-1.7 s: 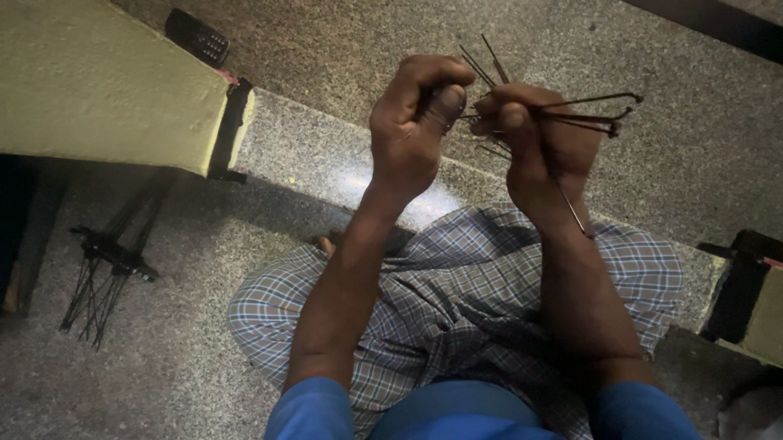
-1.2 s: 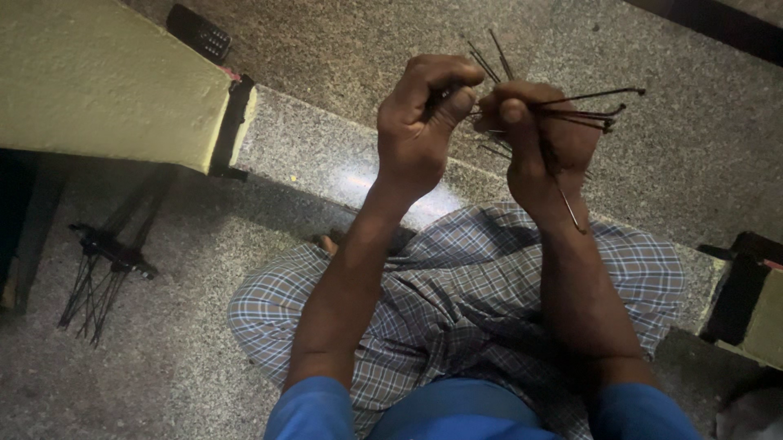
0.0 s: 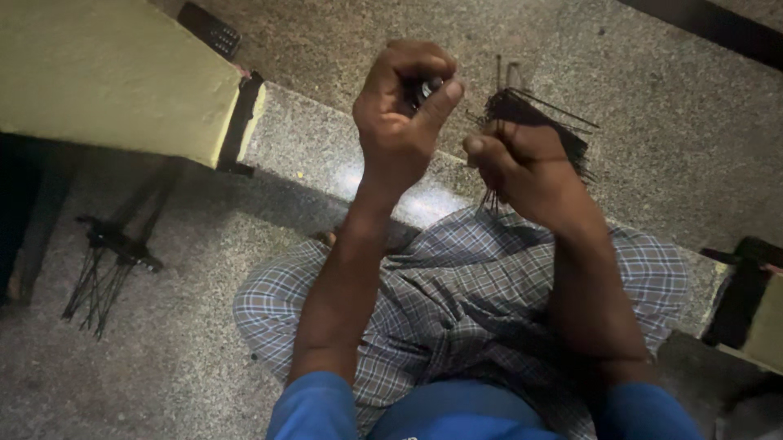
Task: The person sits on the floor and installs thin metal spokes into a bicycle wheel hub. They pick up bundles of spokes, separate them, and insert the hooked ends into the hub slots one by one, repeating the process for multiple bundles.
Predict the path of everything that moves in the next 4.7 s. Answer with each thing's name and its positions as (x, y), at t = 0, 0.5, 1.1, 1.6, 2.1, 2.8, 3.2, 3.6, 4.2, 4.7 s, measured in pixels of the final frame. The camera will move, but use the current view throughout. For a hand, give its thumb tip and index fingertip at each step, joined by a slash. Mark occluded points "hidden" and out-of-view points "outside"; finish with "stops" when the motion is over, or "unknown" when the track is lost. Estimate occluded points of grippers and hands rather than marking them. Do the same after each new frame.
black bicycle wheel hub: (426, 93) (421, 89) (411, 78) (412, 75) (410, 70) (411, 74) (431, 67) (431, 81) (444, 80) (438, 83)
bundle of black hooked spokes: (497, 141) (458, 155) (458, 169) (464, 156) (484, 130) (561, 178) (488, 292) (635, 85) (559, 90) (559, 97)
left hand: (456, 86)/(438, 72) (452, 81)/(432, 64) (442, 69)/(418, 55) (437, 69)/(416, 62) (435, 62)/(412, 51) (433, 62)/(411, 56) (451, 60)/(430, 52) (459, 76)/(446, 64) (468, 81)/(449, 69) (464, 84)/(450, 74)
right hand: (476, 142)/(478, 166) (433, 145)/(444, 164) (425, 159)/(429, 154) (439, 153)/(427, 154) (459, 131)/(452, 137) (549, 166)/(538, 187) (486, 301)/(485, 306) (590, 108)/(580, 114) (530, 83)/(513, 78) (532, 88)/(513, 79)

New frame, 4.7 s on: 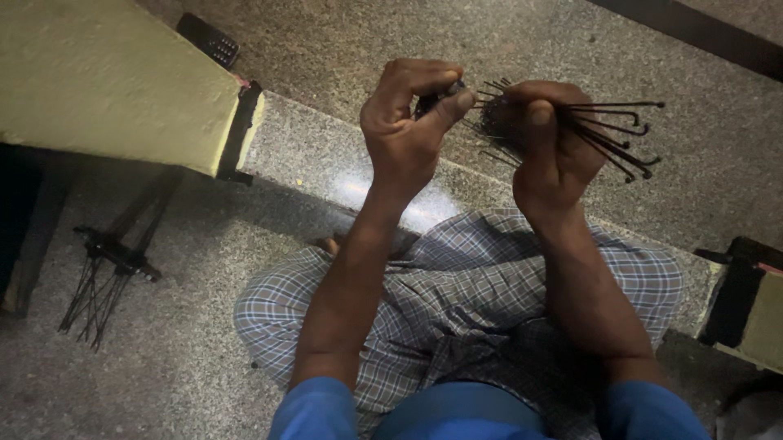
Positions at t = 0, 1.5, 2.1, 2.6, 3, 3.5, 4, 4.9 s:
black bicycle wheel hub: (443, 94) (444, 97) (450, 99) (449, 99) (450, 100) (453, 98) (457, 100) (455, 112)
bundle of black hooked spokes: (565, 116) (507, 106) (557, 117) (561, 115) (558, 119) (530, 104) (564, 117) (604, 118)
left hand: (469, 96)/(456, 86) (470, 94)/(469, 75) (476, 99)/(473, 77) (477, 100)/(474, 79) (477, 97)/(475, 79) (476, 96)/(476, 78) (468, 94)/(474, 78) (478, 107)/(480, 94)
right hand: (540, 106)/(520, 95) (486, 118)/(497, 116) (527, 109)/(511, 103) (529, 106)/(513, 101) (527, 110)/(510, 106) (496, 112)/(505, 107) (534, 106)/(519, 103) (561, 103)/(541, 96)

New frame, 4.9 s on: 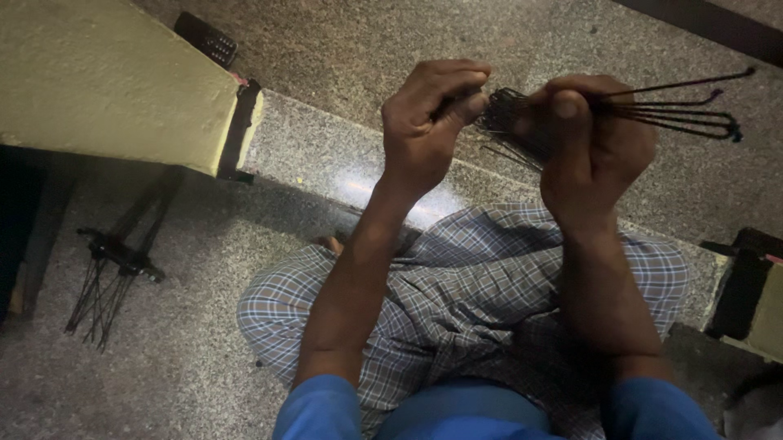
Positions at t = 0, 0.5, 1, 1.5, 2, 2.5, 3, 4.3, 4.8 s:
black bicycle wheel hub: (460, 104) (472, 111) (476, 115) (478, 120) (478, 125) (478, 121) (476, 119) (465, 161) (475, 185)
bundle of black hooked spokes: (614, 109) (659, 92) (660, 97) (631, 107) (540, 102) (652, 104) (648, 101) (579, 79) (514, 121)
left hand: (484, 99)/(486, 85) (484, 101)/(490, 88) (483, 104)/(493, 89) (487, 110)/(495, 99) (492, 115)/(500, 100) (491, 117)/(494, 101) (491, 114)/(493, 101) (474, 142)/(477, 127) (472, 169)/(476, 150)
right hand: (570, 93)/(549, 87) (614, 82)/(590, 85) (607, 88)/(585, 87) (581, 102)/(560, 96) (505, 122)/(505, 119) (632, 100)/(586, 96) (626, 99)/(595, 93) (566, 71)/(545, 93) (494, 134)/(506, 135)

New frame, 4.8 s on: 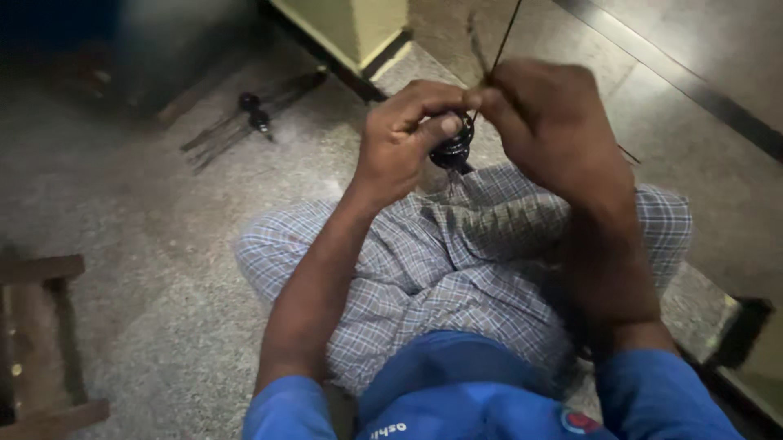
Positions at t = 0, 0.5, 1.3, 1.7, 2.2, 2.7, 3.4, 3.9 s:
black bicycle wheel hub: (451, 139) (405, 130) (386, 91) (393, 78) (400, 82) (406, 78) (405, 83) (411, 86)
bundle of black hooked spokes: (502, 83) (535, 88) outside outside outside (507, 11) (507, 12) (467, 3)
left hand: (453, 122)/(464, 106) (412, 111)/(411, 96) (390, 81)/(386, 66) (396, 74)/(392, 61) (404, 76)/(399, 60) (409, 73)/(404, 59) (411, 74)/(406, 62) (410, 82)/(411, 65)
right hand: (479, 87)/(492, 97) (518, 83)/(502, 102) outside/(487, 12) outside/(482, 3) outside/(488, 0) (509, 1)/(485, 20) outside/(480, 24) (446, 7)/(454, 18)

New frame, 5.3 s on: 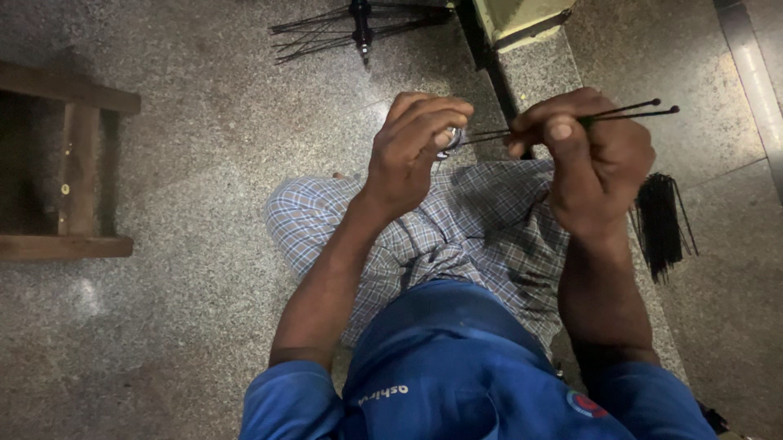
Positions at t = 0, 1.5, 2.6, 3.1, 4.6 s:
bundle of black hooked spokes: (569, 122) (484, 116) hidden hidden hidden
bundle of black hooked spokes: hidden hidden hidden (677, 209) (571, 153)
left hand: (447, 126)/(462, 123) (446, 134)/(462, 125) (448, 134)/(441, 118) (448, 128)/(446, 112) (466, 135)/(456, 120)
right hand: (559, 118)/(532, 130) (484, 103)/(478, 97) (651, 174)/(664, 194) (658, 183)/(665, 193) (540, 139)/(527, 127)

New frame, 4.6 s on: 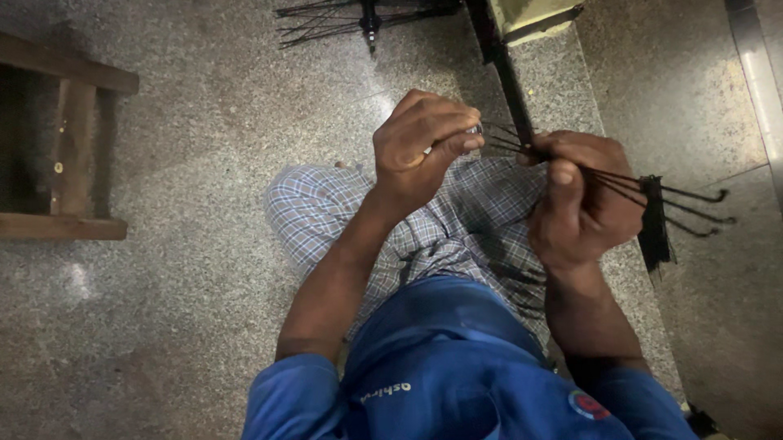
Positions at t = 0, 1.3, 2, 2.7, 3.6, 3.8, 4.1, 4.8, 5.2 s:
black bicycle wheel hub: (469, 136) (471, 140) (474, 146) (473, 149) (473, 151) (468, 152) (463, 149) (473, 151) (471, 151)
bundle of black hooked spokes: (597, 175) (609, 163) (612, 155) (608, 128) (576, 90) (509, 108) (614, 113) (612, 113) (587, 103)
right hand: (566, 159)/(551, 142) (572, 153)/(557, 145) (573, 145)/(563, 147) (569, 124)/(559, 135) (531, 107)/(538, 128) (499, 136)/(503, 142) (571, 137)/(550, 142) (571, 122)/(554, 130) (532, 121)/(533, 130)

